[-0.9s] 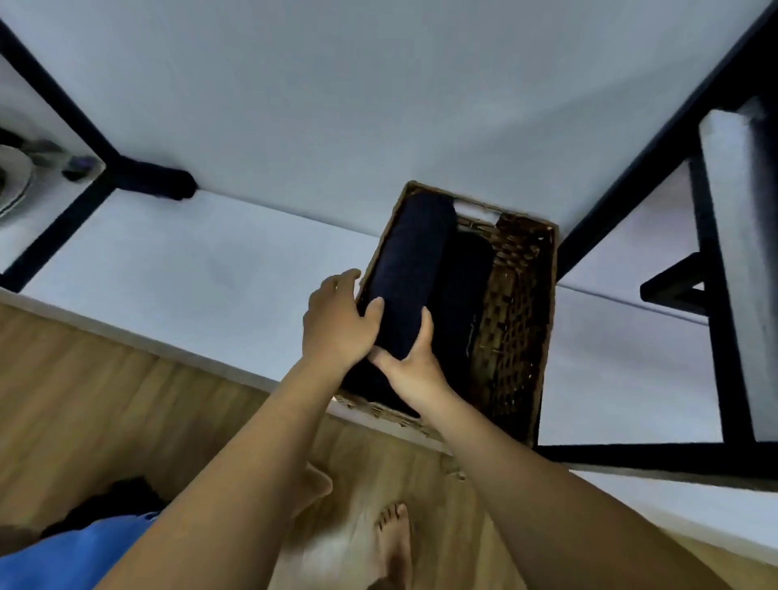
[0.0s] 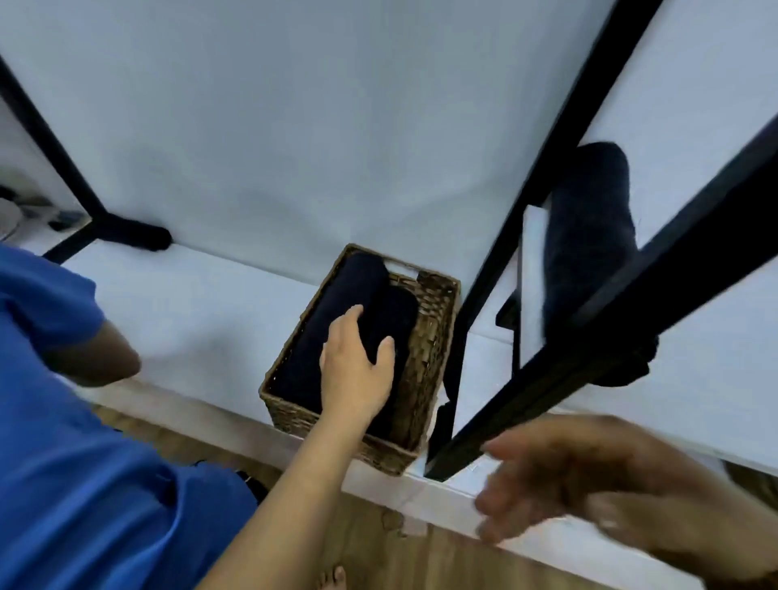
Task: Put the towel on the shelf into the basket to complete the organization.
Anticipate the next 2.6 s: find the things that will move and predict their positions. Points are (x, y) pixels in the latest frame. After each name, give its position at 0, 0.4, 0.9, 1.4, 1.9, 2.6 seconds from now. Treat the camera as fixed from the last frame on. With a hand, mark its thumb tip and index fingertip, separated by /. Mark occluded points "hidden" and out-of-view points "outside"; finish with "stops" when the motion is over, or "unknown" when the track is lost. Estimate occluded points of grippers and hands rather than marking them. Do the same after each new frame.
rolled navy towel: (592, 262) (620, 271) outside outside (384, 364) (387, 335)
left hand: (395, 340)/(373, 309) (597, 529)/(590, 511) outside outside (362, 355)/(347, 342) (381, 340)/(376, 312)
right hand: (552, 427)/(518, 407) (607, 294)/(632, 266) outside outside (367, 401)/(408, 354) (337, 381)/(389, 344)

